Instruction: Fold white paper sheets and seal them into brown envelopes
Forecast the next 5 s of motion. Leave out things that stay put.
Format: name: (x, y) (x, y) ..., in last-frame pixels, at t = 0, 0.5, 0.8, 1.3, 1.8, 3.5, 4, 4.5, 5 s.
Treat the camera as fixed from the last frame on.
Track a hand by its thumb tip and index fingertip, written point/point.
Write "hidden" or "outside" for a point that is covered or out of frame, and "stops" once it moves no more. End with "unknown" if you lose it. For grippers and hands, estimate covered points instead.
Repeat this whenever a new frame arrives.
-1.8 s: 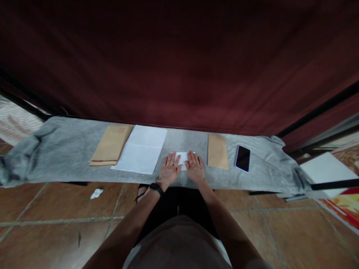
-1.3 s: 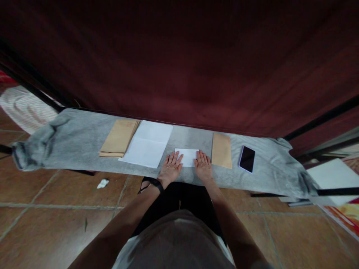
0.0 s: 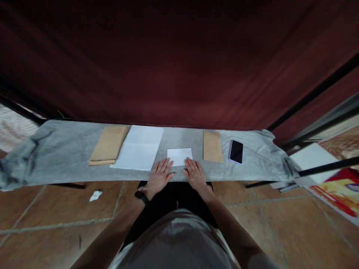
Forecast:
left hand: (173, 174)/(173, 163) (175, 178)/(174, 166) (184, 180)/(183, 168) (180, 177)/(176, 165) (176, 171)/(174, 163) unknown
right hand: (185, 171)/(185, 161) (187, 171)/(188, 161) (187, 171)/(188, 161) (185, 171)/(185, 161) (187, 169)/(187, 160) (185, 159)/(186, 151) (185, 160)/(187, 152) (183, 161)/(183, 153) (178, 164)/(178, 156)

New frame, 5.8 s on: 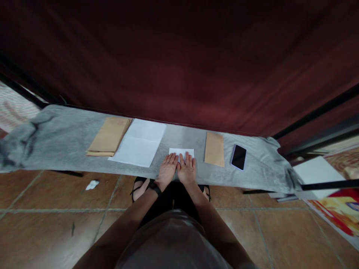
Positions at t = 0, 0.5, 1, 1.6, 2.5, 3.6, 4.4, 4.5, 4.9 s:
left hand: (174, 165)/(178, 157) (175, 166)/(179, 158) (173, 166)/(178, 158) (171, 165)/(178, 157) (175, 164)/(178, 158) (147, 150)/(144, 142) (105, 149)/(89, 146) (105, 150)/(89, 148) (106, 151)/(85, 151)
right hand: (179, 164)/(180, 155) (183, 165)/(186, 156) (191, 166)/(193, 157) (196, 165)/(195, 160) (195, 164)/(194, 159) (180, 163)/(182, 155) stops

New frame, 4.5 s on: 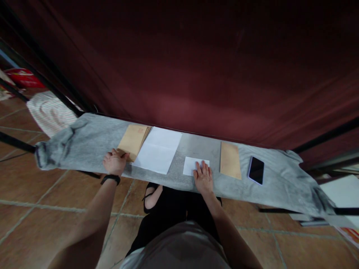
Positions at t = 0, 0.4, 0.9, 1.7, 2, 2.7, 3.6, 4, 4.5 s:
brown envelope: (131, 141) (129, 142) (122, 141) (155, 152) (158, 154) stops
left hand: (128, 154)/(115, 152) (128, 155)/(111, 154) (112, 151)/(109, 154) (172, 164)/(167, 166) (178, 170)/(175, 172) (193, 177)/(196, 167) stops

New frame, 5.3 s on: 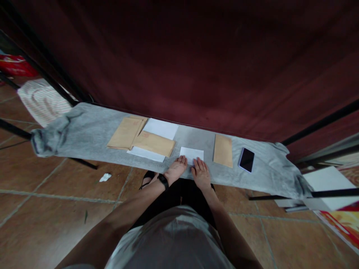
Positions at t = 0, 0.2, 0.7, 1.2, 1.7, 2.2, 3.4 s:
brown envelope: (154, 143) (154, 143) (154, 143) (153, 143) (161, 149) (165, 155) (173, 161)
left hand: (181, 165)/(187, 161) (181, 165)/(188, 161) (172, 161)/(175, 154) (170, 157)/(172, 155) (176, 167)/(178, 158) (172, 169)/(177, 148) (178, 173)/(185, 154)
right hand: (193, 169)/(194, 161) (193, 168)/(194, 160) (194, 168)/(195, 160) (183, 158)/(180, 154) (178, 156)/(175, 156) (182, 165)/(180, 160) (191, 170)/(188, 171)

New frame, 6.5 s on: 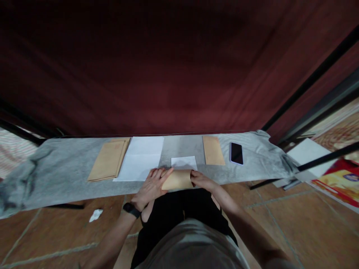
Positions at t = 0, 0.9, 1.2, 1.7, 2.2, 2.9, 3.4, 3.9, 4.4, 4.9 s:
folded white paper: (184, 163) (186, 163) (197, 157) (192, 166) (191, 166) (189, 168) hidden hidden hidden hidden
brown envelope: (171, 179) (162, 174) (161, 174) (161, 175) (166, 174) (169, 176) (170, 176) (171, 173) (174, 168) (175, 164)
left hand: (165, 188)/(172, 169) (157, 186)/(155, 165) (157, 185)/(155, 165) (158, 185)/(155, 165) (163, 185)/(161, 165) (167, 189)/(168, 166) (168, 189)/(169, 167) (169, 187)/(170, 165) (173, 179)/(165, 163) (177, 179)/(175, 179)
right hand: (186, 177)/(184, 177) (193, 166)/(195, 165) (205, 162)/(205, 162) (203, 167)/(204, 168) (196, 170)/(196, 172) (189, 176)/(188, 180) (189, 177)/(186, 178) (191, 173)/(191, 169) (193, 169)/(192, 169) (194, 169)/(194, 169)

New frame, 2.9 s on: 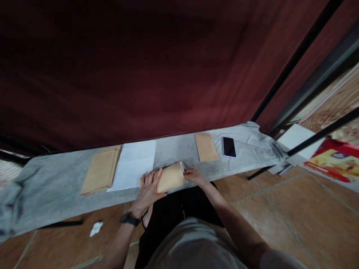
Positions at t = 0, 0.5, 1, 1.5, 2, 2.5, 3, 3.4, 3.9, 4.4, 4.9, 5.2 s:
brown envelope: (164, 179) (165, 178) (166, 176) (168, 170) (169, 166) (175, 156) stops
left hand: (163, 192)/(161, 169) (164, 192)/(162, 170) (165, 189)/(163, 168) (167, 181)/(157, 166) (171, 180)/(170, 181) (173, 166)/(171, 165) (168, 166)/(168, 162) (178, 155)/(177, 147) (181, 153)/(182, 146) (183, 164)/(184, 157) (182, 180)/(184, 171) (177, 179)/(179, 171)
right hand: (184, 176)/(183, 181) (184, 177)/(181, 178) (186, 173)/(185, 168) (187, 169)/(186, 169) (188, 169)/(188, 168) (187, 167)/(188, 167) (188, 170)/(182, 167) (187, 172)/(181, 169) (187, 172)/(181, 169) (188, 173)/(181, 170) (188, 172)/(182, 170) (185, 170)/(180, 166)

